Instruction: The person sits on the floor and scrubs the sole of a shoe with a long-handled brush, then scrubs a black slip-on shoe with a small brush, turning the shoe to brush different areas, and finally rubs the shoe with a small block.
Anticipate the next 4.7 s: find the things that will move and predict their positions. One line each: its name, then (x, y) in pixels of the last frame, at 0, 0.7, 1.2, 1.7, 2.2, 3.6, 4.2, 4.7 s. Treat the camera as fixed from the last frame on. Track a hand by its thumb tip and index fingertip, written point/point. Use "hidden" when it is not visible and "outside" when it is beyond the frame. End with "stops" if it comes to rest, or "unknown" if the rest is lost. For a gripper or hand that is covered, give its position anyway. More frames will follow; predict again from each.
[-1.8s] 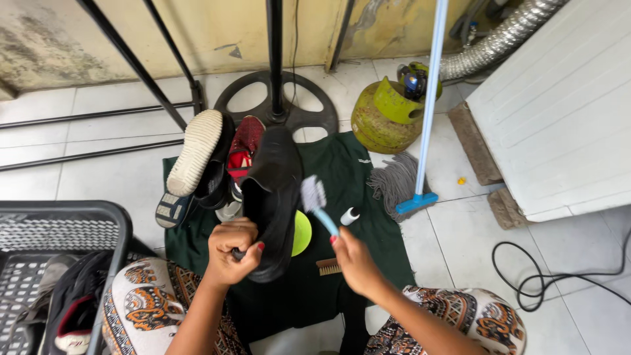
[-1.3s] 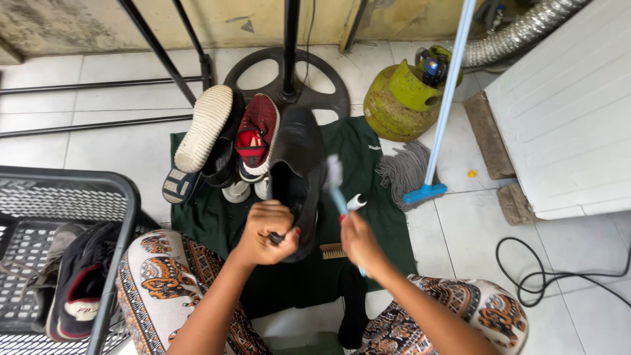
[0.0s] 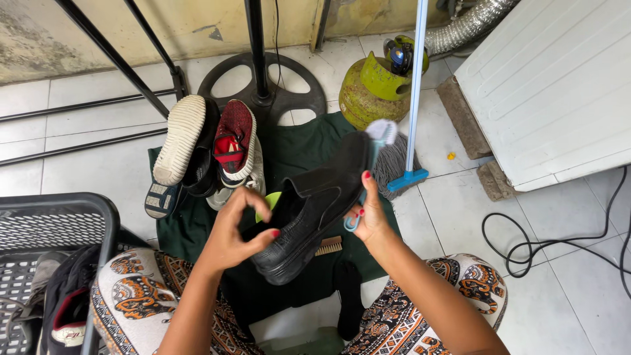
black leather slip-on shoe: (312, 207) (282, 184) (269, 184) (259, 179) (270, 183) (287, 168) (230, 164) (242, 163)
blue-handled scrub brush with white bristles: (372, 161) (325, 186) (310, 193) (309, 195) (317, 186) (361, 168) (294, 244) (313, 219)
left hand: (273, 235)/(257, 215) (305, 216)/(267, 152) (297, 207)/(247, 151) (285, 207)/(239, 151) (288, 215)/(253, 157) (294, 206)/(255, 175) (239, 170)/(241, 172) (247, 175)/(253, 174)
right hand: (368, 170)/(343, 183) (345, 204)/(339, 184) (332, 210)/(330, 192) (327, 213)/(325, 194) (332, 207)/(331, 186) (344, 190)/(348, 176) (320, 246)/(311, 231) (335, 229)/(328, 213)

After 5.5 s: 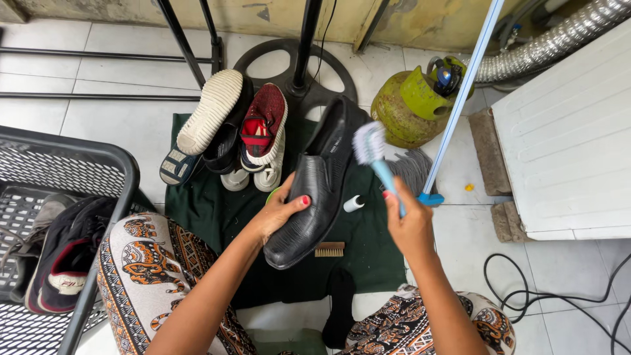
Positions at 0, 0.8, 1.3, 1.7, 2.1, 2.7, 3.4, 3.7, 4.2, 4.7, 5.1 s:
black leather slip-on shoe: (315, 182) (303, 181) (304, 180) (301, 181) (313, 190) (302, 180) (309, 188) (314, 192) (314, 191) (315, 187) (322, 199)
blue-handled scrub brush with white bristles: (383, 172) (360, 182) (352, 186) (344, 194) (368, 178) (346, 194) (359, 186) (368, 184) (369, 182) (364, 181) (385, 172)
left hand: (308, 198)/(304, 171) (293, 190)/(292, 171) (295, 192)/(290, 171) (298, 193)/(286, 172) (308, 199)/(297, 175) (301, 195)/(290, 171) (308, 209)/(293, 171) (313, 209)/(298, 167) (314, 207)/(298, 167) (311, 199)/(294, 171) (320, 214)/(307, 177)
right hand: (386, 199)/(391, 181) (373, 206)/(374, 190) (364, 209)/(367, 195) (356, 214)/(357, 199) (372, 202)/(373, 189) (357, 215)/(355, 199) (364, 209)/(359, 194) (370, 211)/(364, 195) (370, 208)/(366, 193) (365, 206)/(359, 193) (387, 196)/(381, 183)

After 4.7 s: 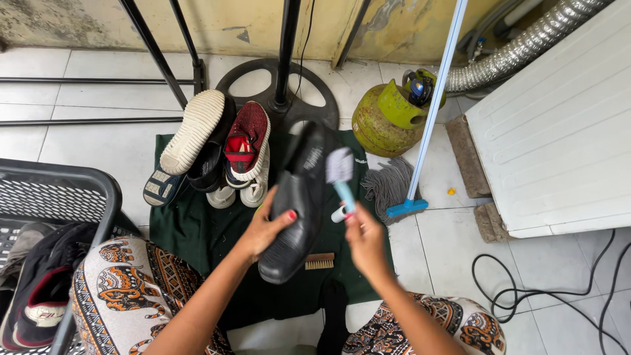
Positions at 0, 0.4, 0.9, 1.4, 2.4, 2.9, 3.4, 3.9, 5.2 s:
black leather slip-on shoe: (298, 201) (305, 213) (302, 212) (319, 232) (256, 184) (260, 183) (263, 168) (263, 192) (261, 192)
blue-handled scrub brush with white bristles: (345, 192) (365, 183) (365, 180) (391, 176) (308, 226) (276, 246) (279, 250) (331, 193) (317, 215)
left hand: (294, 214)/(276, 187) (303, 228)/(290, 192) (299, 224)/(287, 197) (300, 246)/(306, 212) (234, 174)/(239, 179) (233, 173)/(227, 192) (226, 185)/(217, 196) (218, 208)/(209, 214) (222, 223)/(207, 226)
right hand: (347, 217)/(341, 205) (369, 205)/(363, 193) (366, 203)/(361, 191) (388, 190)/(382, 179) (322, 241)/(317, 223) (302, 257)/(298, 236) (307, 261)/(300, 244) (344, 212)/(340, 198) (334, 235)/(324, 225)

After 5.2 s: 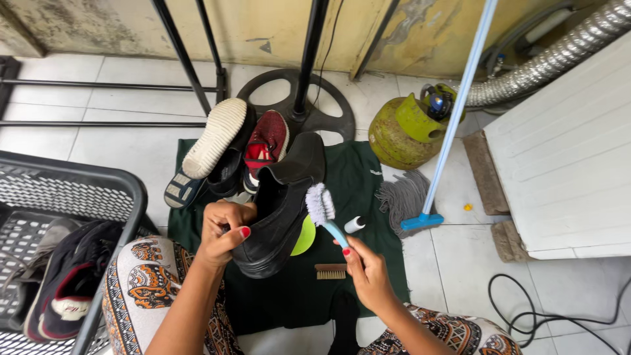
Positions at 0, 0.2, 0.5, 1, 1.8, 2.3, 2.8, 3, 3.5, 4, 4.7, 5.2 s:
black leather slip-on shoe: (281, 205) (296, 225) (279, 212) (327, 253) (330, 241) (323, 251) (321, 225) (325, 241) (317, 238) (319, 234) (314, 236) (278, 219)
blue-handled scrub brush with white bristles: (333, 229) (363, 193) (339, 218) (380, 195) (395, 193) (379, 208) (326, 235) (391, 193) (370, 210) (332, 234) (396, 204) (341, 232)
left hand: (242, 233)/(227, 236) (254, 252)/(236, 250) (248, 243)/(230, 244) (294, 254)/(284, 254) (330, 257)/(330, 231) (331, 267)/(320, 212) (324, 258)/(305, 220) (330, 266)/(315, 213) (326, 257)/(310, 204) (323, 257)/(313, 220) (291, 234)/(310, 241) (255, 187)/(310, 219)
right hand: (349, 250)/(340, 239) (370, 213)/(360, 208) (352, 240)/(342, 235) (383, 210)/(365, 206) (410, 219)/(410, 203) (393, 233)/(395, 213) (354, 254)/(355, 237) (395, 223)/(397, 209) (386, 233)/(386, 216) (362, 253)/(363, 233) (411, 227)/(406, 212) (366, 245)/(361, 229)

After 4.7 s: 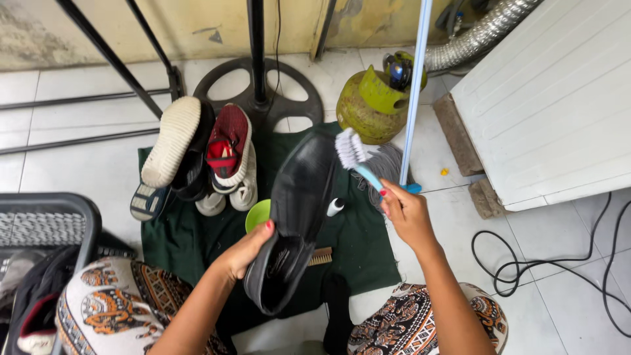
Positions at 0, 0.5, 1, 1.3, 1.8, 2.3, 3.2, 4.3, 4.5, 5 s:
black leather slip-on shoe: (294, 219) (254, 208) (260, 208) (253, 195) (272, 196) (288, 211) (304, 224) (299, 247) (302, 236) (227, 175)
blue-handled scrub brush with white bristles: (368, 175) (300, 217) (323, 178) (298, 207) (315, 187) (328, 178) (347, 166) (299, 208) (366, 168) (281, 223)
left hand: (270, 221)/(292, 224) (226, 180)/(286, 202) (235, 182)/(288, 206) (225, 179)/(279, 196) (245, 192)/(294, 214) (270, 200)/(304, 220) (314, 230)/(306, 220) (317, 251)/(289, 227) (312, 248)/(285, 218) (211, 183)/(245, 183)
right hand: (385, 194)/(379, 181) (345, 218)/(338, 204) (350, 197)/(347, 186) (334, 225)/(327, 212) (338, 212)/(327, 209) (347, 199)/(336, 198) (377, 180)/(379, 167) (349, 209)/(342, 205) (390, 180)/(386, 169) (301, 225)/(298, 217)

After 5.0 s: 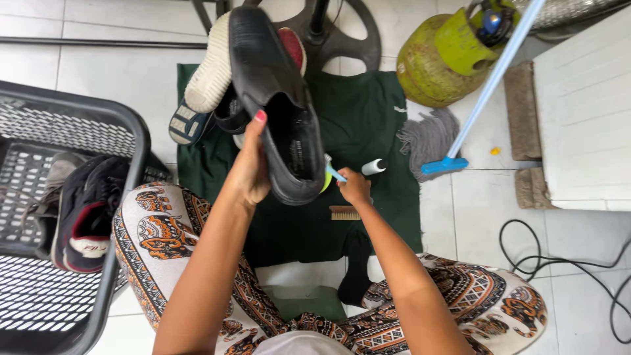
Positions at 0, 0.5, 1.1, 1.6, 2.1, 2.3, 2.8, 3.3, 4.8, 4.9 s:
black leather slip-on shoe: (276, 106) (293, 116) (274, 109) (284, 108) (301, 108) (302, 110) (305, 107) (325, 137) (341, 170) (330, 161)
blue-handled scrub brush with white bristles: (334, 173) (343, 176) (355, 178) stops
small wooden block brush: (344, 212) (344, 212) (333, 215) hidden hidden hidden hidden (373, 180) (504, 132) (450, 167)
left hand: (261, 113)/(292, 120) (294, 152)/(300, 148) (279, 142)/(288, 136) (292, 136)/(299, 121) (313, 141)/(313, 117) (315, 143)/(315, 118) (312, 137)/(294, 114) (310, 162)/(298, 116) (312, 182)/(323, 158) (307, 173)/(318, 155)
right hand: (334, 175)/(332, 166) (333, 191)/(337, 173) (335, 224)/(328, 204) (310, 175)/(316, 150) (316, 174)/(321, 149) (313, 173)/(316, 148) (360, 155)/(363, 130) (362, 154)/(359, 135) (432, 134)/(440, 106) (390, 156)/(387, 135)

